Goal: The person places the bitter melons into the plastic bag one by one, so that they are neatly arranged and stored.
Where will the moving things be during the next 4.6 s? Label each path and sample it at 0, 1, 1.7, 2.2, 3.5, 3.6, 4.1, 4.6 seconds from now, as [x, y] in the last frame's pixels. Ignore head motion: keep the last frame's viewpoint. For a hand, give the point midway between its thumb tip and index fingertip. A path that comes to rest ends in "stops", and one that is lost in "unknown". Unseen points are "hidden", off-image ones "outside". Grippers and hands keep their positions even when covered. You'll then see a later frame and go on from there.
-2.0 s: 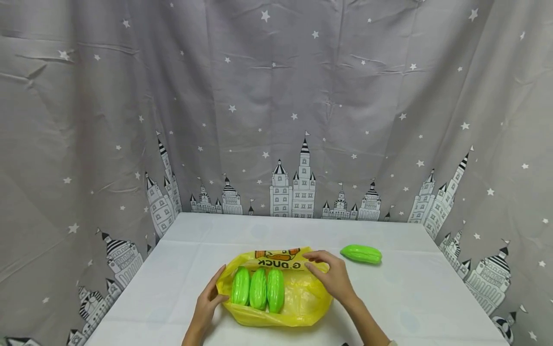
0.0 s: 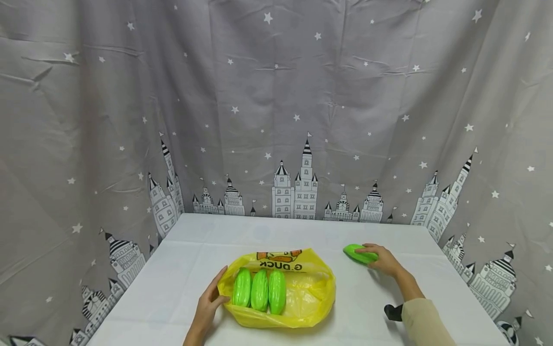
green bitter melon: [361, 255] [356, 255] [340, 249] [329, 253] [303, 278] [301, 280] [299, 285] [297, 289]
right hand: [352, 257] [346, 258] [330, 248] [321, 252] [292, 275] [291, 277] [288, 282] [286, 283]

